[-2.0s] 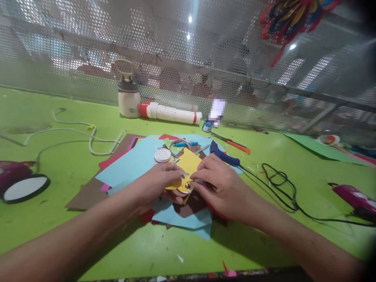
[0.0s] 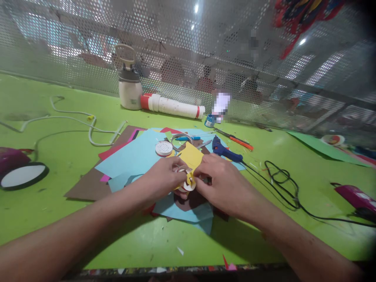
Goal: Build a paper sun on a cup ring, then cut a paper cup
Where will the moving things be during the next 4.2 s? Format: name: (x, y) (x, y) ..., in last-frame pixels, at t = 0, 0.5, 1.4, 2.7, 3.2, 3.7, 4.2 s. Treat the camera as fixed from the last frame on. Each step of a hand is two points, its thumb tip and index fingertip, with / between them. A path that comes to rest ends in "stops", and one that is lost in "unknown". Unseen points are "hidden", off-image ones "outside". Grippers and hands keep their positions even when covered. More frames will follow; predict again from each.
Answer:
yellow paper sun on white cup ring: (188, 182) (191, 188) (190, 203) (190, 200) (191, 191) stops
left hand: (190, 181)/(192, 173) (196, 181)/(198, 182) (193, 194)/(193, 196) (193, 193)/(192, 191) (190, 188)/(195, 184) (194, 185)/(195, 184) (193, 185)/(195, 183)
right hand: (198, 177)/(196, 184) (209, 180)/(210, 184) (203, 190)/(204, 194) (201, 182)/(202, 185) (199, 186)/(204, 191) (202, 183)/(201, 188) (198, 181)/(199, 185)

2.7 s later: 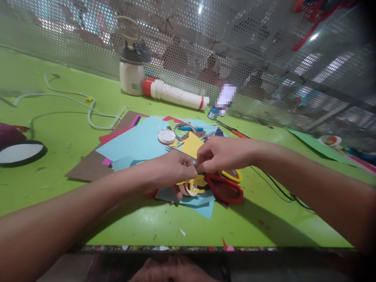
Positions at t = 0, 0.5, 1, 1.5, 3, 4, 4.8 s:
yellow paper sun on white cup ring: (193, 186) (194, 178) stops
left hand: (197, 180)/(195, 177) (194, 174)/(198, 171) (198, 172)/(198, 172) (197, 172)/(199, 171) (199, 171)/(201, 169) (201, 171)/(201, 172) (198, 174)/(201, 171)
right hand: (205, 169)/(206, 173) (203, 173)/(206, 178) (205, 171)/(204, 175) (201, 169)/(202, 173) (201, 168)/(203, 172) (203, 170)/(205, 175) (210, 161)/(209, 166)

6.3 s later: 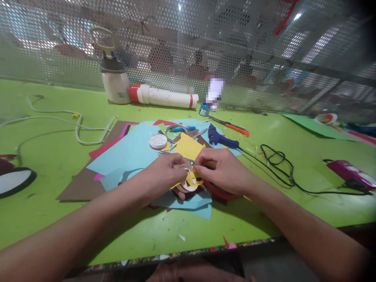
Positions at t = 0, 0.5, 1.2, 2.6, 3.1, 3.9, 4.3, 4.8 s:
yellow paper sun on white cup ring: (190, 181) (191, 179) (190, 170) (195, 177) (196, 178) (190, 169) (187, 165) (186, 165)
left hand: (192, 175)/(193, 171) (192, 176)/(194, 171) (195, 167)/(191, 159) (199, 170)/(198, 163) (203, 169)/(198, 165) (196, 166)/(192, 159) (193, 159)/(188, 155) (191, 161)/(189, 154)
right hand: (199, 170)/(199, 175) (199, 162)/(200, 167) (202, 152)/(198, 151) (196, 159)/(193, 157) (197, 163)/(192, 158) (217, 159)/(202, 157) (212, 167)/(192, 166) (213, 168)/(192, 164)

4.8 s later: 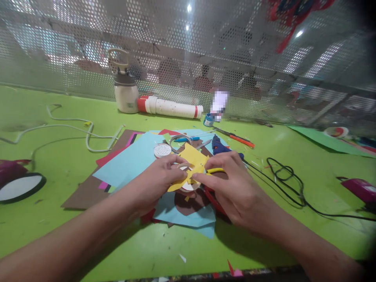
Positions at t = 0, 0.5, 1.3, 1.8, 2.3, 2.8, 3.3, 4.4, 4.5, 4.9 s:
yellow paper sun on white cup ring: (190, 179) (189, 176) (191, 172) (191, 167) (190, 165) (190, 167) (190, 175) (191, 179) (190, 178) (190, 183)
left hand: (195, 174)/(193, 167) (193, 172)/(191, 165) (192, 170)/(191, 162) (192, 168)/(195, 160) (191, 165)/(189, 155) (191, 164)/(186, 156) (191, 170)/(189, 163) (195, 181)/(192, 167) (196, 180)/(192, 168) (197, 187)/(199, 175)
right hand: (217, 183)/(195, 178) (217, 182)/(200, 175) (215, 182)/(201, 174) (209, 190)/(200, 165) (211, 187)/(205, 161) (210, 187)/(200, 165) (215, 174)/(206, 168) (210, 179)/(202, 177) (211, 179)/(202, 177) (214, 175)/(209, 160)

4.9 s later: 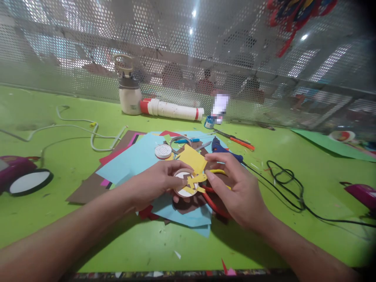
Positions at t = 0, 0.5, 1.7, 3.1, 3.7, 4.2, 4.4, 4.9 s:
yellow paper sun on white cup ring: (187, 183) (190, 196) (195, 181) (186, 179) (184, 185) (183, 178) stops
left hand: (193, 186)/(196, 175) (197, 194)/(204, 173) (194, 180)/(196, 180) (188, 178)/(196, 175) (191, 185)/(195, 175) (190, 177)/(190, 168) (188, 170)/(187, 164) (189, 173)/(187, 163)
right hand: (210, 175)/(205, 161) (196, 196)/(191, 167) (198, 182)/(200, 157) (207, 165)/(203, 166) (192, 177)/(191, 177) (235, 145)/(232, 148) (223, 148)/(224, 147) (220, 154)/(220, 149)

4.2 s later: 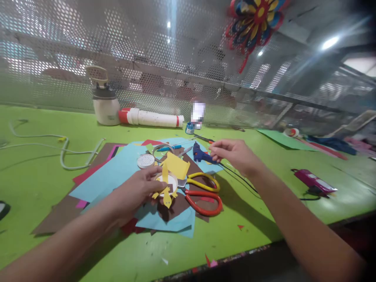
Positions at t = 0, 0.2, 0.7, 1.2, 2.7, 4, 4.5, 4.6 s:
blue hot glue gun: (203, 156) (203, 156) (199, 155) (214, 145) (187, 175) (189, 178) stops
left hand: (173, 185)/(172, 176) (170, 179)/(169, 172) (171, 181)/(169, 171) (169, 182)/(170, 173) (165, 186)/(166, 174) stops
right hand: (209, 150)/(208, 153) (202, 153)/(203, 152) (201, 158)/(201, 153) (213, 155)/(208, 158) (200, 183)/(191, 181) (203, 189)/(191, 180) stops

